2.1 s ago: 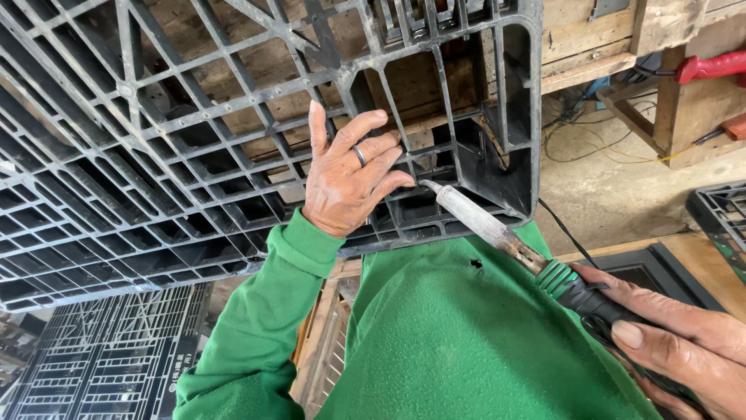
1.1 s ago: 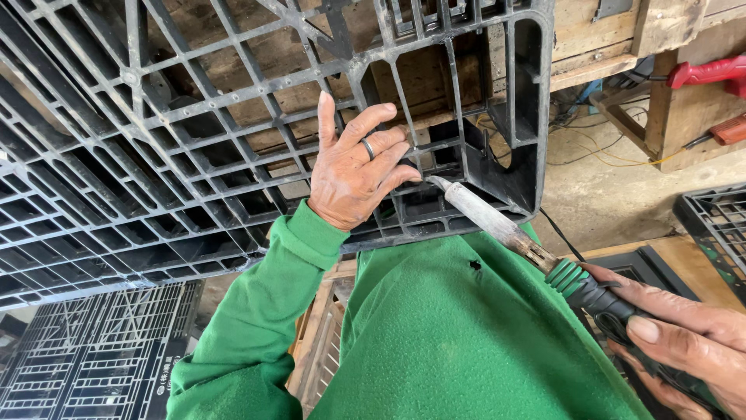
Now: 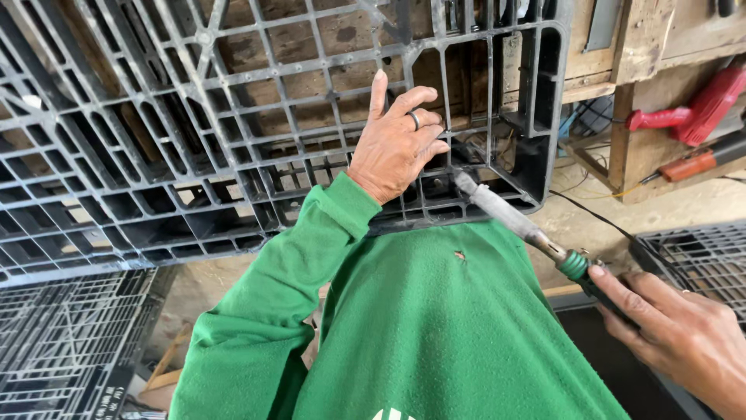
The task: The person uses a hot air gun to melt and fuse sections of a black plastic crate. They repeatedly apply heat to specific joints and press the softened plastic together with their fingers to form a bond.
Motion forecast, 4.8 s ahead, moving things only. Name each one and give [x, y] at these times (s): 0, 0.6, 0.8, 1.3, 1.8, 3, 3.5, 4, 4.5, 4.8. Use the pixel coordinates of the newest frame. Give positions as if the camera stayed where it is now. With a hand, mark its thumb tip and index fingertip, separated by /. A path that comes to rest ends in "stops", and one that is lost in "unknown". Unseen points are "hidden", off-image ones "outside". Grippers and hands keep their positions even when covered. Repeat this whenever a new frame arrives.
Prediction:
green-handled soldering iron: [569, 262] [598, 223] [607, 211] [624, 164] [626, 178] [629, 208] [612, 278] [590, 270] [562, 270] [555, 267]
left hand: [445, 152]/[440, 134] [451, 143]/[442, 138] [456, 147]/[447, 141] [461, 158]/[450, 144] [460, 160]/[449, 141] [463, 142]/[453, 132] [453, 147]/[459, 127] [453, 146]/[460, 117] stops
right hand: [607, 315]/[595, 265] [655, 264]/[620, 223] [670, 245]/[630, 207] [684, 182]/[641, 152] [680, 210]/[635, 168] [698, 248]/[646, 197] [665, 333]/[653, 324] [632, 342]/[604, 286] [625, 353]/[569, 279] [609, 348]/[562, 274]

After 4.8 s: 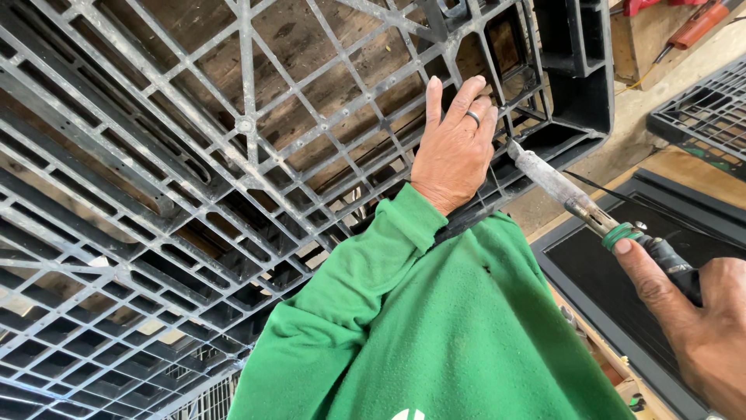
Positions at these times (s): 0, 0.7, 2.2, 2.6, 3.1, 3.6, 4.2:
green-handled soldering iron: [615, 234] [610, 237] [606, 233] [640, 244] [618, 219] [625, 198] [638, 181]
left hand: [488, 134]/[494, 106] [487, 140]/[493, 108] [492, 137]/[496, 109] [496, 139]/[503, 113] [513, 136]/[524, 116] [519, 146]/[525, 133] [535, 146]/[524, 145]
right hand: [684, 302]/[628, 243] [658, 307]/[629, 251] [642, 295]/[637, 237] [662, 291]/[646, 267] [653, 248]/[637, 255] [660, 221]/[636, 197] [676, 199]/[648, 172]

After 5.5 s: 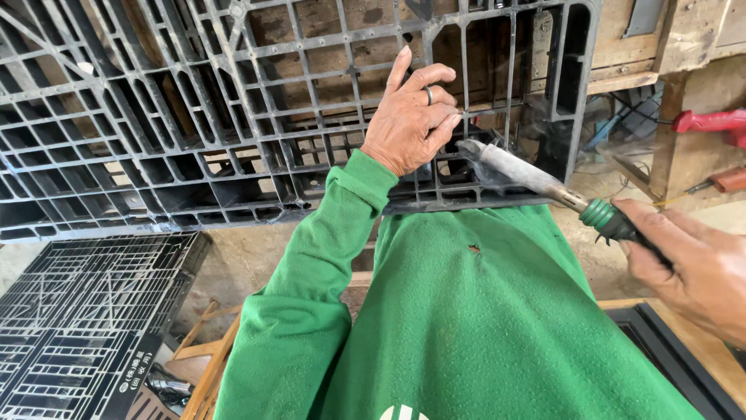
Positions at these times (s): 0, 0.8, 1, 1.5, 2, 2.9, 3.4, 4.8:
green-handled soldering iron: [592, 211] [649, 170] [621, 171] [589, 158] [590, 141] [593, 144] [592, 148] [587, 205]
left hand: [456, 121]/[451, 124] [451, 125]/[448, 121] [450, 134]/[449, 119] [453, 141]/[451, 122] [454, 141]/[450, 123] [458, 141]/[454, 124] [457, 142]/[454, 123] [452, 120]/[449, 114]
right hand: [627, 244]/[620, 201] [663, 207]/[646, 181] [678, 207]/[656, 184] [685, 180]/[619, 154] [668, 165]/[619, 142] [683, 167]/[617, 138] [687, 173]/[624, 143] [638, 242]/[610, 209]

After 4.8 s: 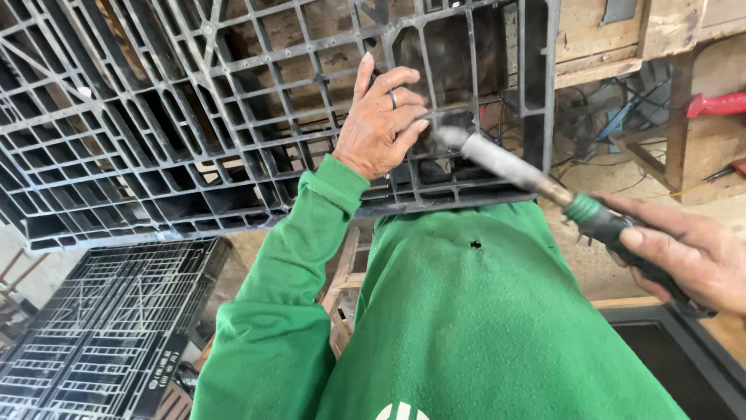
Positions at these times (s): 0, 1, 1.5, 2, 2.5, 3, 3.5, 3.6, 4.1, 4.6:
green-handled soldering iron: [576, 205] [492, 259] [492, 257] [513, 272] [513, 260] [525, 228] [533, 273] [513, 276] [476, 270] [468, 259]
left hand: [425, 125]/[423, 120] [430, 114]/[431, 107] [433, 113]/[435, 108] [437, 109]/[436, 104] [444, 103]/[443, 100] [446, 102]/[445, 98] [443, 92]/[446, 89] [447, 98]/[447, 92] [455, 104]/[459, 95] [456, 107]/[460, 100]
right hand: [627, 243]/[601, 209] [499, 302]/[496, 269] [482, 305]/[506, 263] [498, 326]/[527, 278] [516, 322]/[517, 276] [546, 305]/[530, 247] [516, 325]/[542, 292] [496, 327]/[509, 302] [459, 311]/[500, 279] [456, 297]/[492, 266]

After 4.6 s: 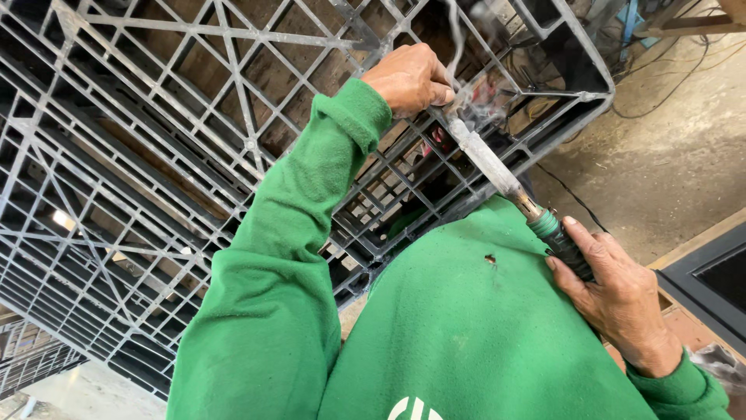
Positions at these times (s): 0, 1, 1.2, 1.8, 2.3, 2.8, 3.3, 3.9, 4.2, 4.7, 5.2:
green-handled soldering iron: [542, 222] [568, 239] [557, 239] [539, 220] [538, 218] [541, 218] [545, 221] [539, 222] [540, 220] [536, 224] [521, 222]
left hand: [451, 96]/[453, 89] [484, 70]/[473, 70] [479, 76]/[470, 70] [476, 85]/[462, 83] [479, 87]/[455, 89] [474, 90]/[459, 86] [474, 93]/[461, 84] [471, 94]/[453, 88] [471, 94]/[453, 89] [472, 92]/[463, 84] [474, 84]/[465, 64]
right hand: [551, 265]/[571, 217] [573, 278]/[599, 238] [565, 280]/[586, 238] [550, 266]/[568, 217] [551, 268]/[566, 212] [554, 267]/[569, 217] [558, 265]/[571, 217] [553, 267]/[565, 220] [554, 265]/[567, 217] [561, 268]/[558, 231] [559, 261]/[532, 258]

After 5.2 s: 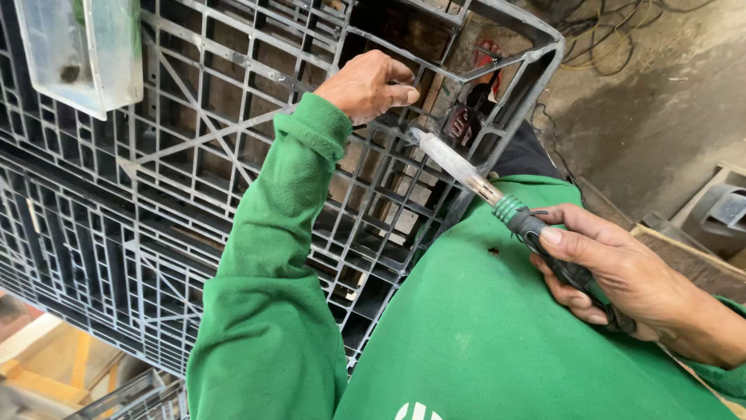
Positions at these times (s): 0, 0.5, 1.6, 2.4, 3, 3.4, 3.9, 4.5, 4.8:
left hand: [415, 94]/[407, 78] [415, 96]/[406, 77] [416, 96]/[410, 84] [416, 96]/[411, 82] [418, 96]/[411, 84] [417, 98]/[411, 84] [413, 98]/[414, 86] [405, 107]/[412, 90] [405, 107]/[412, 89]
right hand: [552, 235]/[533, 237] [551, 228]/[532, 240] [546, 226]/[536, 242] [544, 224]/[534, 241] [542, 225]/[535, 241] [549, 231]/[532, 243] [555, 226]/[542, 239] [556, 219]/[538, 229] [553, 219]/[533, 225]

